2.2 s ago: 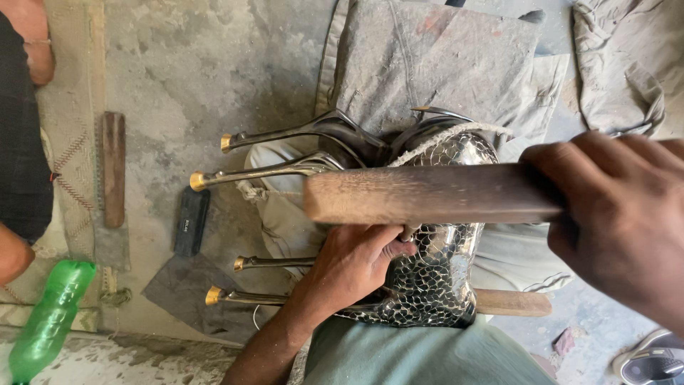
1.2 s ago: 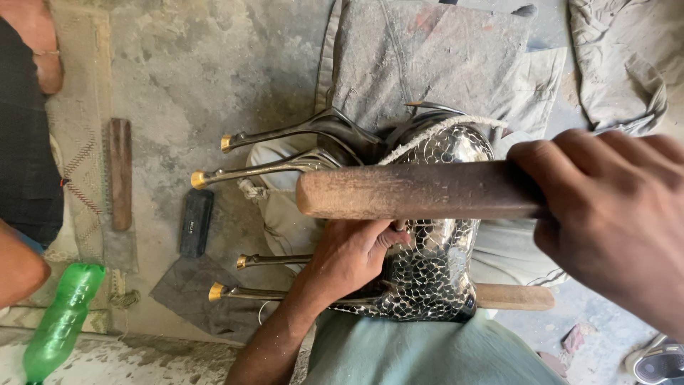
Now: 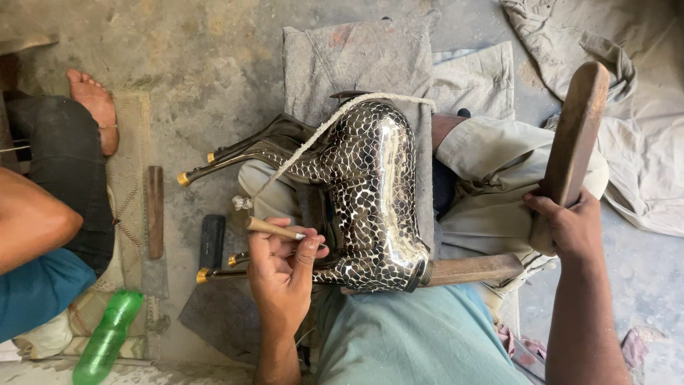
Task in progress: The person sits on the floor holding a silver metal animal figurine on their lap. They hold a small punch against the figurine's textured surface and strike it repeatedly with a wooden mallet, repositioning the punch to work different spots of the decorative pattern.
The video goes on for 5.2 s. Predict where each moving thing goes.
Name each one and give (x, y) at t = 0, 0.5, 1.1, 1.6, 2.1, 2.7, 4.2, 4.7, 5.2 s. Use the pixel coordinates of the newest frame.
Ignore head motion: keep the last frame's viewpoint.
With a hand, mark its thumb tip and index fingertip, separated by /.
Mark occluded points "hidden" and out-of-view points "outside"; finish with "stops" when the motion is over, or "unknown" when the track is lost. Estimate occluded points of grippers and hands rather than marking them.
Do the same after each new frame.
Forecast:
flat wooden mallet: (570, 152) (572, 133) (444, 148) (522, 119) (560, 113) (562, 92) (478, 111) (470, 122) (480, 108)
small metal punch: (281, 231) (340, 174) (329, 155) (320, 139) (399, 133) (352, 131) (436, 123) (432, 123) (434, 115)
left hand: (312, 238)/(290, 221) (368, 184)/(353, 172) (388, 177)/(384, 160) (345, 150)/(329, 136) (413, 146)/(406, 112) (376, 145)/(355, 123) (445, 131)/(443, 111) (443, 130)/(437, 115) (440, 126)/(440, 108)
right hand: (531, 198)/(539, 188) (537, 181)/(547, 174) (520, 133)/(516, 103) (520, 160)/(545, 135) (534, 155)/(557, 145) (515, 144)/(536, 133) (532, 122)/(522, 90) (535, 133)/(526, 108) (526, 134)/(521, 101)

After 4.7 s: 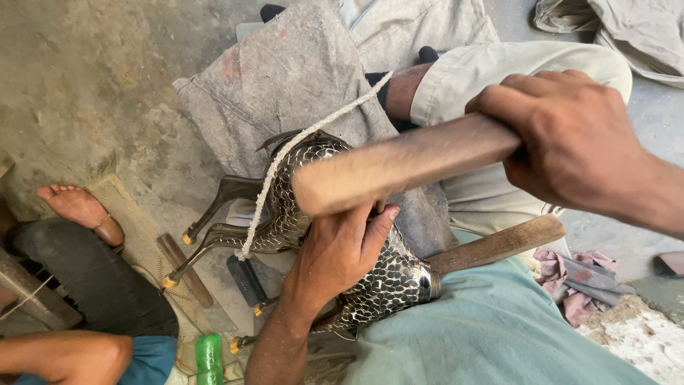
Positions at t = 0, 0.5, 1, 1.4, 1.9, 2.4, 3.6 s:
flat wooden mallet: (430, 156) (433, 148) (461, 85) (457, 89) (425, 160) (454, 126) (445, 150)
small metal punch: (379, 206) (378, 199) (376, 195) (374, 195) (372, 203) (379, 216) (390, 219)
left hand: (395, 212)/(382, 192) (389, 212)/(382, 185) (388, 211)/(379, 183) (385, 211)/(376, 184) (386, 208)/(377, 184) (398, 224)/(382, 209) (404, 226)/(393, 211)
right hand: (513, 148)/(492, 119) (500, 164)/(479, 127) (498, 168)/(480, 130) (511, 171)/(493, 134) (511, 167)/(492, 124) (511, 195)/(514, 141) (514, 189)/(503, 145)

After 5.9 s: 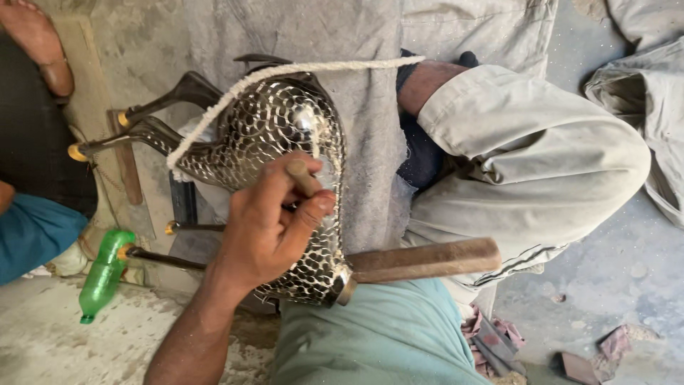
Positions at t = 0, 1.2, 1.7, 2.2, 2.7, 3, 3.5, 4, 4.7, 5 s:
flat wooden mallet: hidden hidden hidden (560, 254) (492, 105) (456, 106) (508, 15) (432, 116) (405, 127) (535, 18)
small metal punch: (307, 182) (239, 198) (169, 192) (168, 178) (241, 171) (243, 169) (242, 163) (242, 160) (237, 155) (235, 156)
left hand: (324, 196)/(316, 166) (271, 200)/(239, 178) (213, 205)/(171, 179) (203, 201)/(177, 152) (254, 199)/(249, 156) (252, 197)/(247, 156) (248, 188)/(246, 151) (249, 187)/(248, 150) (248, 183)/(243, 142) (246, 181)/(243, 142)

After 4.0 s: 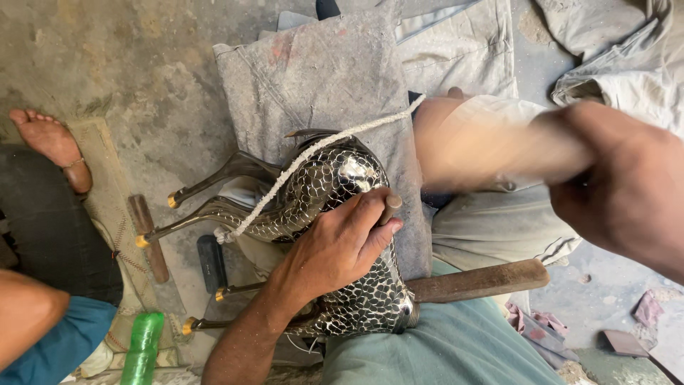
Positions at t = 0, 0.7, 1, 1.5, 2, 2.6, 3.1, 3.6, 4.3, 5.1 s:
flat wooden mallet: (518, 150) (505, 162) (591, 80) (595, 85) (591, 97) (483, 157) (546, 135) (468, 184) (486, 225) (500, 125)
small metal punch: (388, 211) (383, 208) (380, 209) (374, 209) (369, 213) (365, 214) (365, 216) (367, 223) (355, 222) (360, 220)
left hand: (398, 230)/(391, 203) (396, 228)/(387, 198) (393, 226)/(384, 198) (386, 224)/(376, 204) (385, 227)/(374, 203) (382, 230)/(372, 208) (382, 228)/(372, 207) (382, 229)/(372, 208) (366, 227)/(355, 210) (375, 231)/(363, 209)
right hand: (560, 173)/(550, 133) (551, 173)/(533, 131) (534, 173)/(530, 145) (527, 155)/(527, 108) (542, 175)/(532, 126) (528, 159)/(510, 117) (536, 172)/(524, 127) (533, 192)/(515, 153) (556, 244)/(540, 196) (512, 213)/(547, 151)

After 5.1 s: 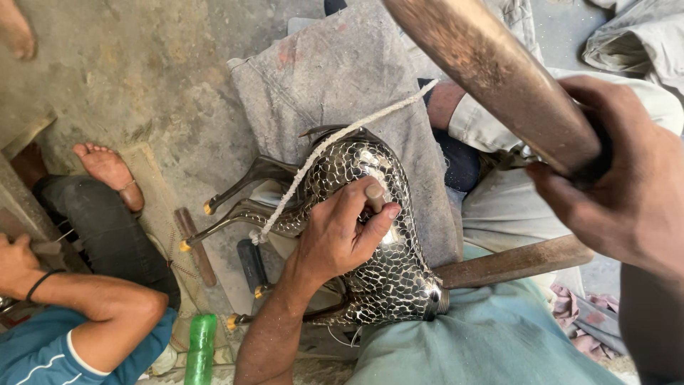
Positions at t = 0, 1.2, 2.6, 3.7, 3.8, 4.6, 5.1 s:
flat wooden mallet: (513, 86) (388, 160) (437, 79) (406, 130) (400, 144) (444, 63) (385, 110)
small metal punch: (376, 199) (373, 200) (372, 187) (359, 194) (360, 198) (357, 200) (364, 210)
left hand: (393, 209)/(378, 188) (389, 209)/(381, 189) (386, 207)/(379, 184) (379, 208)/(367, 198) (378, 204)/(366, 193) (381, 212)/(364, 183) (379, 224)/(373, 200)
right hand: (537, 178)/(567, 106) (505, 168)/(479, 120) (479, 155)/(483, 119) (482, 151)/(472, 101) (486, 150)/(469, 106) (452, 151)/(445, 125) (452, 154)/(452, 115)

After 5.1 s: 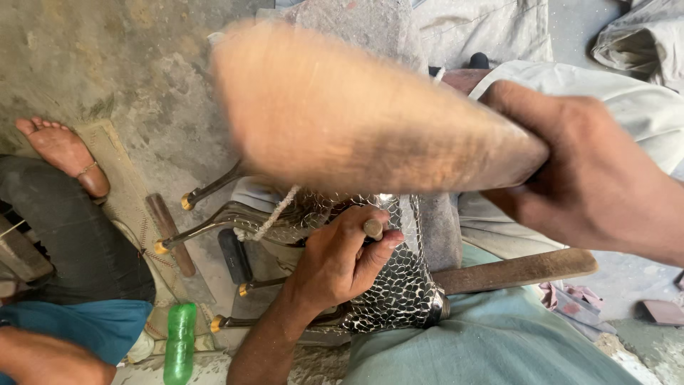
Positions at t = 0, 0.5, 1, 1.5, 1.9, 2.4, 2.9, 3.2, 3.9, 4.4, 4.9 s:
flat wooden mallet: (411, 128) (409, 129) (419, 201) (392, 204) (397, 183) (408, 213) (428, 201) (440, 181) (405, 237) (403, 240) (421, 231)
left hand: (390, 247)/(385, 220) (393, 242)/(382, 208) (391, 250)/(374, 221) (391, 247)/(387, 222) (388, 245)/(388, 220) (393, 252)/(387, 221) (391, 250)/(384, 225) (391, 251)/(379, 237) (386, 258)/(376, 244) (395, 257)/(382, 244) (405, 267)/(406, 246)
right hand: (488, 187)/(492, 143) (504, 188)/(496, 140) (507, 175)/(489, 136) (497, 190)/(484, 137) (505, 194)/(492, 142) (520, 196)/(489, 147) (537, 201)/(515, 157) (545, 203)/(519, 138) (526, 213)/(484, 146) (504, 226)/(486, 163) (500, 212)/(485, 188)

